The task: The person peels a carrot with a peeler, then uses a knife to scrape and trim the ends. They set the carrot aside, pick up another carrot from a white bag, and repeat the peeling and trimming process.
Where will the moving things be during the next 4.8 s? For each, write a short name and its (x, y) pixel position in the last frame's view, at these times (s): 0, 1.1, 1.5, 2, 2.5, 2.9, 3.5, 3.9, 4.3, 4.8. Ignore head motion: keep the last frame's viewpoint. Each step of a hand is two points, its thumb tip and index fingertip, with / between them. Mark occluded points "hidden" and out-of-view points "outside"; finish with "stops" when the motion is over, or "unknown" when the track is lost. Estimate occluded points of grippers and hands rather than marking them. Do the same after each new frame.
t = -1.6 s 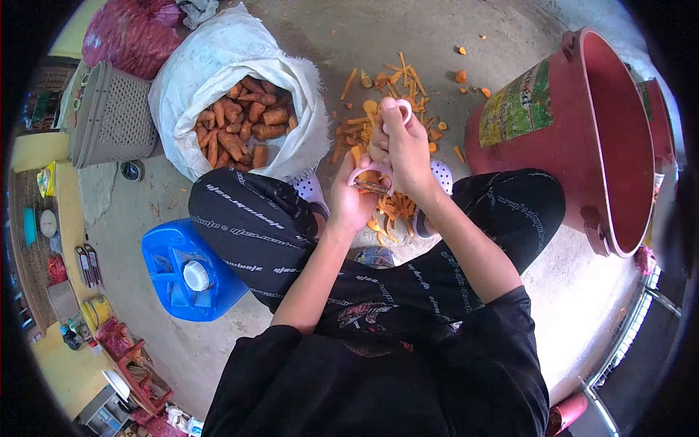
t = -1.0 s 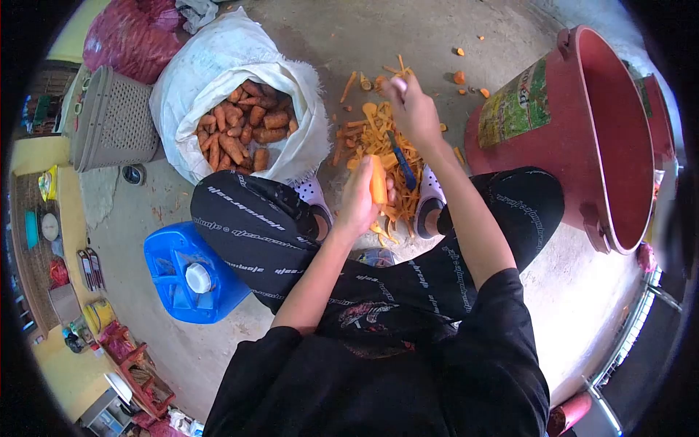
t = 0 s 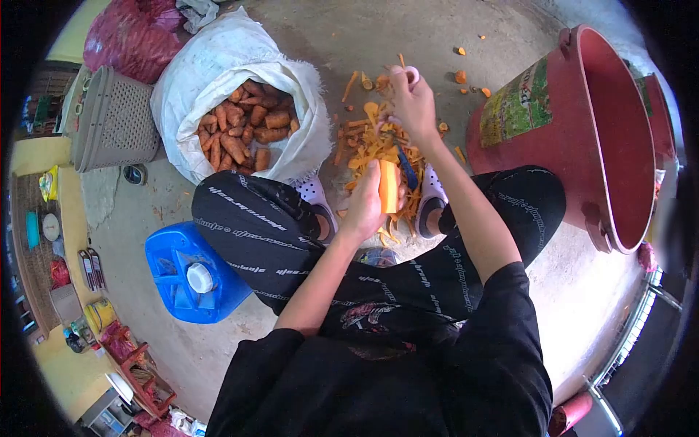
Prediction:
pink vegetable peeler: (401, 96) (397, 107) (401, 135) (386, 157) (400, 115) (404, 133) (392, 148) (412, 91) (387, 158) (386, 153)
slim peeled carrot: (388, 187) (391, 188) (371, 174) (370, 175) (386, 184) (372, 176) (374, 183) (381, 182) (371, 173) (372, 179)
left hand: (368, 159)/(393, 171) (375, 163)/(394, 171) (356, 152)/(374, 154) (357, 156)/(369, 161) (365, 159)/(400, 174) (355, 152)/(376, 158) (360, 154)/(380, 155) (365, 158)/(390, 167) (359, 157)/(375, 159) (360, 152)/(379, 151)
right hand: (393, 71)/(393, 86) (392, 76)/(390, 92) (410, 81)/(403, 105) (388, 101)/(384, 122) (400, 75)/(398, 92) (417, 79)/(408, 100) (397, 90)/(394, 111) (399, 74)/(409, 90) (391, 102)/(387, 124) (387, 97)/(383, 116)

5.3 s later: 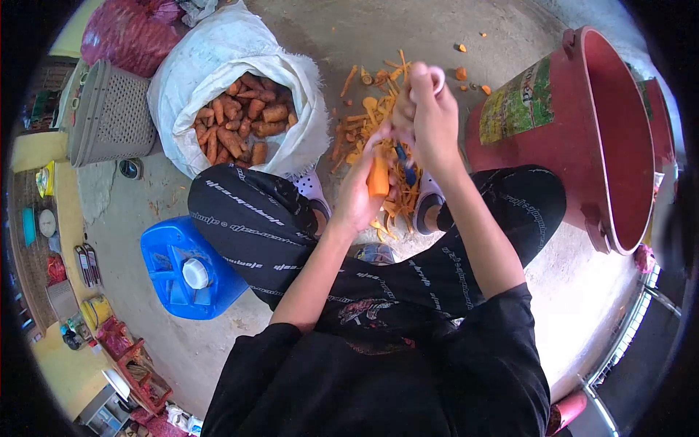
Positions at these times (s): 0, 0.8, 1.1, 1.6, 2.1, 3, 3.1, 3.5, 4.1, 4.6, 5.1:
pink vegetable peeler: (408, 120) (421, 92) (389, 148) (429, 92) (391, 148) (389, 149) (405, 118) (386, 153) (429, 95) (391, 146) (421, 112)
right hand: (420, 66)/(411, 92) (422, 57)/(420, 77) (398, 91)/(393, 116) (443, 46)/(435, 65) (401, 87)/(395, 110) (397, 91)/(391, 113) (417, 67)/(412, 90) (390, 95)/(386, 116) (444, 50)/(438, 69) (395, 86)/(390, 108) (440, 57)/(433, 80)

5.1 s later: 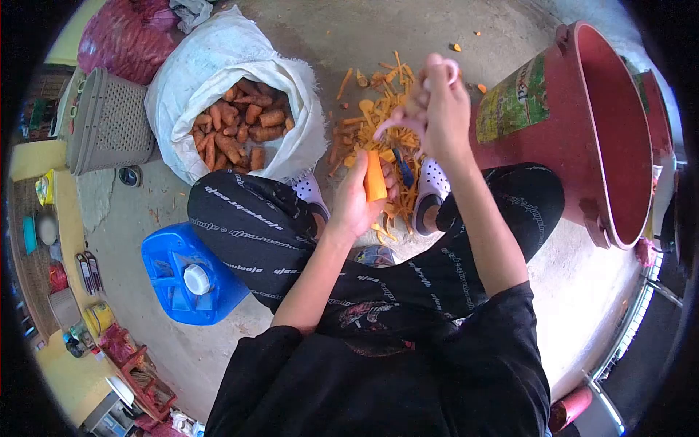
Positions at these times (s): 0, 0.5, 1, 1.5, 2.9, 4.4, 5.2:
pink vegetable peeler: (415, 114) (393, 130) (383, 129) (368, 154) hidden (395, 110) (395, 110)
slim peeled carrot: (375, 176) (382, 187) (358, 171) (347, 160) hidden hidden hidden
thick stubby carrot: (257, 158) (257, 158) (257, 158) (257, 158) (259, 159) (357, 133) (371, 144)
blue-handled knife: (401, 165) (401, 165) (401, 165) (401, 165) (401, 165) (431, 118) (395, 139)
left hand: (358, 152)/(383, 157) (367, 160)/(387, 172) (347, 149)/(368, 146) (322, 142)/(342, 143) (263, 160)/(252, 151) (383, 151)/(355, 115) (384, 156)/(361, 128)
right hand: (433, 58)/(426, 81) (398, 74)/(394, 97) (366, 144)/(380, 142) (350, 172)/(357, 152) (511, 36)/(518, 30) (424, 107)/(418, 108) (363, 161)/(405, 140)

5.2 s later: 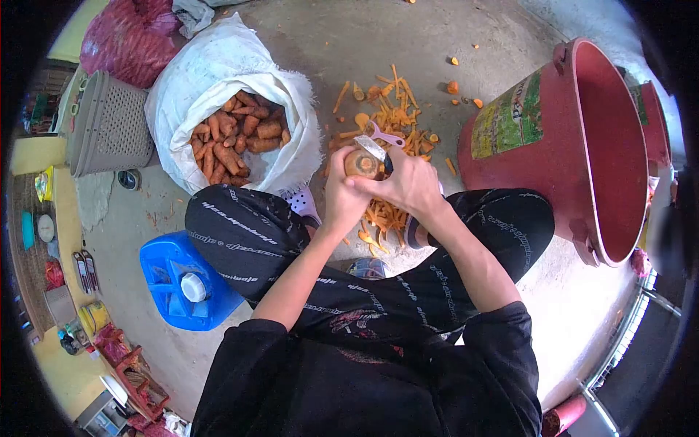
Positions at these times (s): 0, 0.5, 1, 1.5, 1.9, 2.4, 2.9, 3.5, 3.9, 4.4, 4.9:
thick stubby carrot: (362, 165) (359, 165) (355, 168) (361, 161) (352, 162) (333, 153) (356, 145) (350, 157) (352, 158) stops
blue-handled knife: (386, 162) (382, 160) (375, 174) (384, 165) (367, 172) (394, 142) (383, 148) (382, 150) (376, 151) (369, 166) (376, 166)
left hand: (375, 177)/(353, 150) (370, 175)/(350, 150) (368, 177)/(344, 153) (372, 182)/(357, 151) (362, 167)/(344, 150) (356, 162)/(330, 141) (330, 147)/(352, 139) (365, 168)/(345, 142) (369, 169)/(349, 144) (364, 169)/(346, 148) (368, 177)/(356, 154)
right hand: (352, 184)/(396, 161) (350, 182)/(394, 168) (344, 184)/(382, 180) (353, 182)/(393, 166) (344, 176)/(379, 178) (368, 173)/(390, 138) (351, 168)/(381, 138) (347, 174)/(388, 155) (344, 178)/(386, 144) (342, 176)/(380, 168) (345, 180)/(383, 168)

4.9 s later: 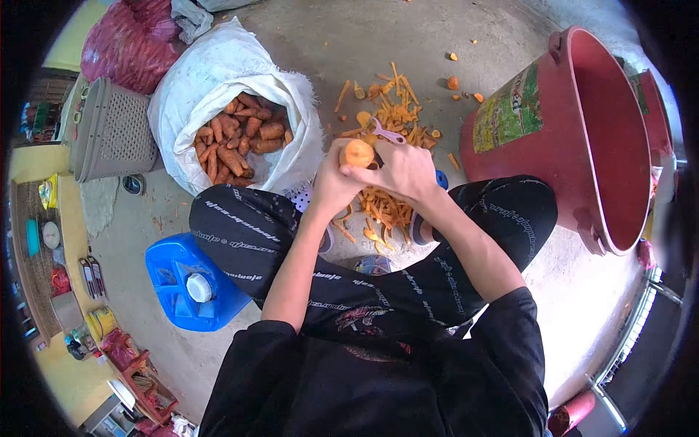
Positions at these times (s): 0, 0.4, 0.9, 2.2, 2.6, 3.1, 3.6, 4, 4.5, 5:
pink vegetable peeler: (386, 133) (386, 133) (386, 133) (386, 133) (386, 133) (386, 133) (386, 133) (381, 126) (390, 92) (397, 135)
thick stubby carrot: (357, 155) (348, 144) (341, 143) (352, 142) (360, 144) (345, 148) (362, 172) (367, 167) (364, 158) (360, 179)
blue-handled knife: (378, 161) (369, 158) (387, 142) (387, 150) (388, 153) (397, 164) (377, 180) (384, 175) stops
left hand: (370, 171)/(357, 149) (364, 156)/(338, 142) (362, 151)/(341, 128) (369, 155)/(353, 130) (374, 156)/(358, 131) (354, 144)/(346, 139) (355, 162)/(363, 168) (365, 152)/(369, 161) (353, 140)/(363, 141) (349, 152)/(365, 152)
right hand: (347, 174)/(385, 162) (349, 165)/(378, 155) (364, 143)/(375, 132) (369, 128)/(372, 144) (369, 128)/(369, 141) (381, 135)/(380, 143) (369, 160)/(371, 160) (393, 137)/(397, 132) (407, 85)/(405, 88) (425, 78)/(396, 95)

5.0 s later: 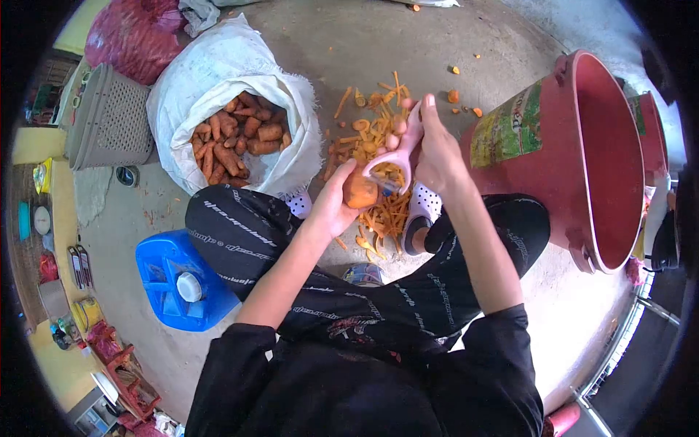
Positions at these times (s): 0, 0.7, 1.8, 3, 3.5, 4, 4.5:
pink vegetable peeler: (402, 150) (383, 176) (408, 139) (380, 173) (377, 170) (393, 140) (414, 125)
thick stubby carrot: (359, 189) (365, 194) (371, 207) (355, 183) (360, 188) (380, 198) (358, 185)
left hand: (350, 162)/(366, 162) (341, 164)/(370, 167) (352, 175)/(384, 192) (333, 166)/(367, 164) (337, 166)/(368, 166) (356, 174)/(391, 183) (337, 160)/(365, 165)
right hand: (433, 95)/(402, 109) (409, 112)/(394, 135) (404, 96)/(403, 108) (392, 114)/(383, 134) (382, 114)/(376, 134) (392, 115)/(390, 127) (420, 84)/(413, 92)

